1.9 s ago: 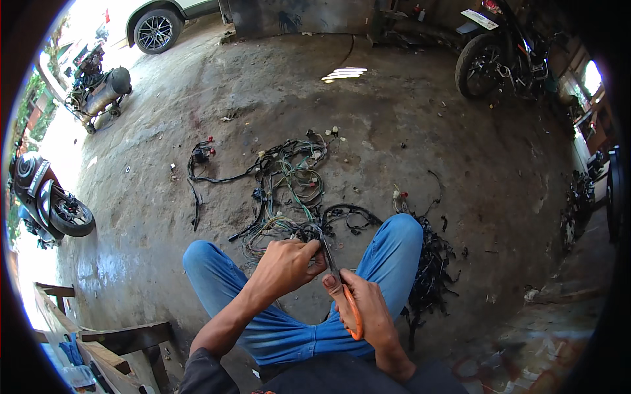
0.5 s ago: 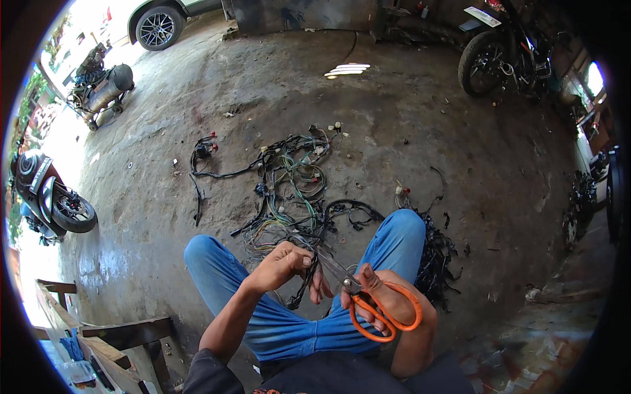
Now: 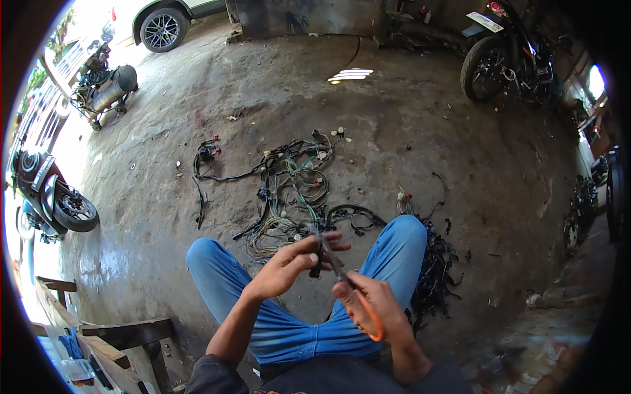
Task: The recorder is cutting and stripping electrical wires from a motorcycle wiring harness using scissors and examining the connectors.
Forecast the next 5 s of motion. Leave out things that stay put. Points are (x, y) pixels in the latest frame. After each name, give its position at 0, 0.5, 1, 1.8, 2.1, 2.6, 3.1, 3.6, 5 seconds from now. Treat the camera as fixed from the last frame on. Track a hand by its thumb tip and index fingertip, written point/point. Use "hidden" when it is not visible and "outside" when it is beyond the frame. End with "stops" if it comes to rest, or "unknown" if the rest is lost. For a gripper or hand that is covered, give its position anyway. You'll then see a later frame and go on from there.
orange-handled scissors: (348, 283) (334, 291) (335, 288) (338, 291) (336, 293) (332, 298) (334, 292) (337, 293) (365, 296)
left hand: (315, 251)/(334, 246) (310, 242)/(320, 240) (320, 239)/(336, 244) (326, 248)/(345, 243) (322, 253)/(343, 241) (303, 247)/(335, 244) (316, 249)/(344, 242) (318, 253)/(347, 246) (311, 273)/(310, 267)
right hand: (337, 285)/(340, 300) (316, 301)/(329, 301) (318, 296)/(332, 296) (337, 296)/(330, 304) (333, 299)/(327, 306) (345, 299)/(319, 307) (349, 287)/(321, 303) (341, 293)/(326, 304) (370, 273)/(363, 313)

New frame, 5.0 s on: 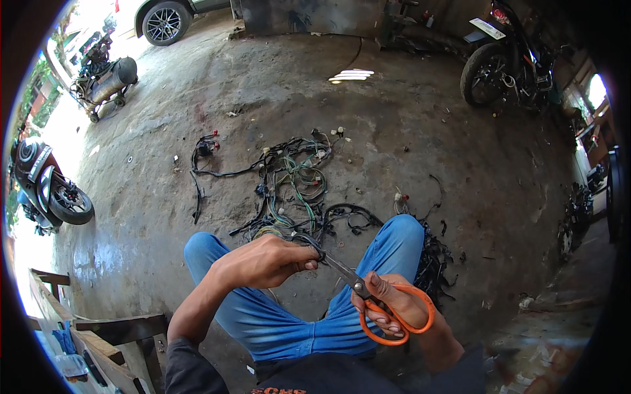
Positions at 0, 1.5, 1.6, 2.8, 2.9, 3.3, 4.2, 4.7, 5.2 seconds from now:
orange-handled scissors: (367, 293) (330, 285) (333, 283) (332, 264) stops
left hand: (312, 269)/(311, 263) (314, 247)/(321, 229) (307, 238)/(313, 226) (314, 240)/(298, 203) (312, 238)/(294, 201) (314, 253)/(293, 204) (315, 275)/(325, 253) (314, 281)/(317, 285) (312, 284)/(314, 293)
right hand: (372, 270)/(363, 309) (308, 291)/(340, 285) (314, 292)/(342, 287) (319, 258)/(330, 245) (311, 261)/(325, 242) (321, 262)/(325, 261) (397, 212)/(378, 219) (420, 182)/(387, 199) (424, 177)/(392, 193)

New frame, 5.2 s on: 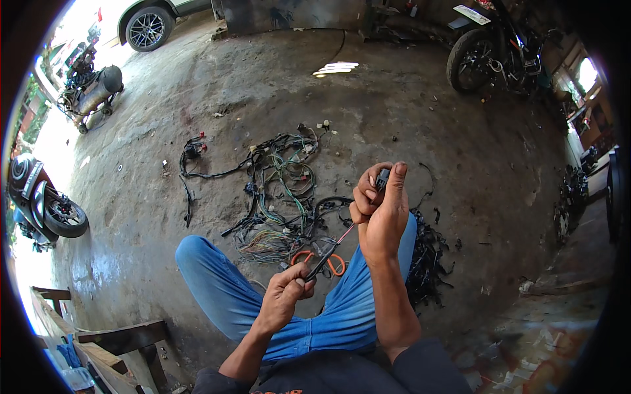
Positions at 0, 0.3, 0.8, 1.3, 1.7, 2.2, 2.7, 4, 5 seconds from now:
orange-handled scissors: (320, 259) (320, 259) (320, 259) (320, 259) (320, 259) (320, 259) (320, 259) hidden (341, 201)
tangled motorcycle wiring harness: (286, 191) (287, 191) (287, 191) (284, 190) (282, 191) (280, 188) (278, 189) (258, 196) (258, 201)
left hand: (303, 279)/(305, 289) (303, 283)/(305, 295) (322, 279)/(330, 279) (308, 231)/(322, 234) (296, 238)/(310, 240) (286, 239)/(304, 237) (280, 235)/(296, 233) (261, 238)/(274, 210) (225, 242)/(240, 232)
right hand: (409, 164)/(376, 183) (410, 162)/(379, 181) (422, 171)/(387, 209) (385, 254)/(386, 262) (349, 270)/(353, 249) (329, 285)/(329, 275) (319, 287)/(320, 278) (322, 261)/(330, 247) (355, 193)/(360, 190)

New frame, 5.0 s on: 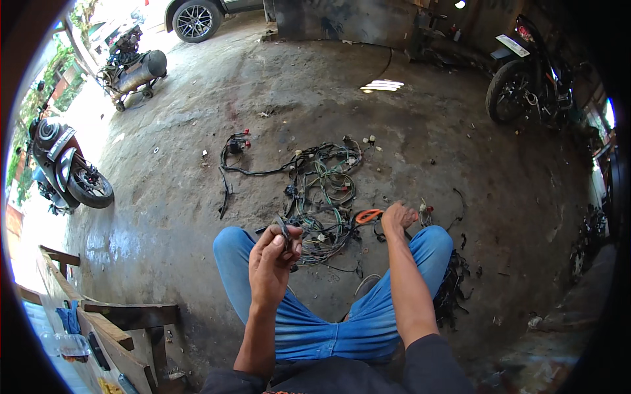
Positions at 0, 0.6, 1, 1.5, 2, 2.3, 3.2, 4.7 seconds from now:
orange-handled scissors: (380, 215) (390, 193) (358, 276) (352, 284) (349, 284) (350, 284) (363, 278) (368, 274)
tangled motorcycle wiring harness: (318, 202) (336, 196) (333, 195) (325, 194) (323, 194) (326, 192) (331, 189) (331, 193)
left hand: (279, 237)/(295, 230) (307, 224)/(317, 215) (328, 227)/(342, 214) (323, 231)/(337, 222) (320, 233)/(333, 226) (324, 232)/(336, 226) (347, 232)/(355, 232) (355, 250)/(364, 244)
right hand: (393, 209)/(398, 207) (389, 197)/(401, 181) (375, 295)/(350, 256) (363, 287)/(337, 289) (359, 288)/(335, 290) (353, 286)/(336, 291) (356, 279)/(351, 279) (381, 265)/(356, 278)

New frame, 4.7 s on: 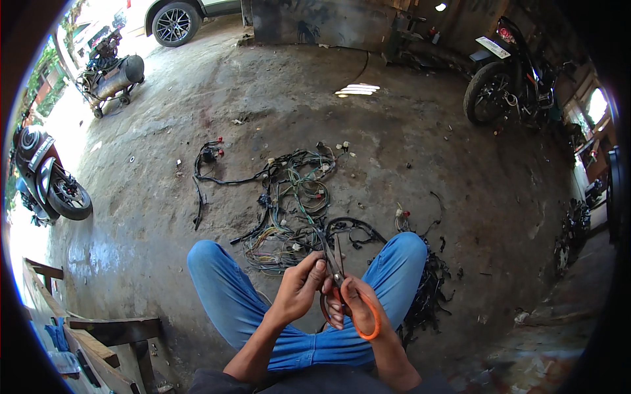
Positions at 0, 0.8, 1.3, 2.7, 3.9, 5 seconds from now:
left hand: (325, 263)/(334, 256) (327, 251)/(336, 237) (330, 252)/(347, 248) (319, 250)/(337, 245) (313, 246)/(325, 250) (327, 260)/(331, 267)
right hand: (351, 279)/(327, 291) (338, 295)/(330, 304) (368, 283)/(329, 304) (348, 289)/(328, 306) (332, 302)/(324, 304) (352, 292)/(327, 305)

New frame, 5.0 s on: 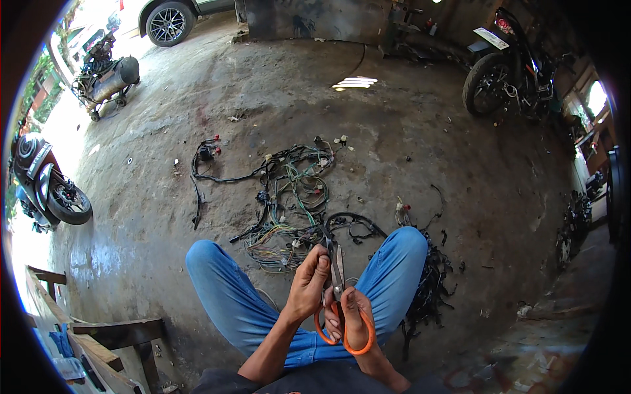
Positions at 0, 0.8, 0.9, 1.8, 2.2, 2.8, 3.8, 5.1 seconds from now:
left hand: (326, 258)/(330, 265) (327, 247)/(340, 241) (326, 248)/(339, 241) (324, 253)/(342, 246) (329, 256)/(344, 250) (328, 264)/(343, 259) (318, 245)/(326, 248) (322, 258)/(329, 261)
right hand: (351, 290)/(327, 304) (344, 293)/(335, 307) (345, 293)/(335, 308) (353, 297)/(328, 301) (363, 284)/(329, 300) (357, 287)/(334, 303) (341, 293)/(333, 306) (342, 291)/(329, 304)

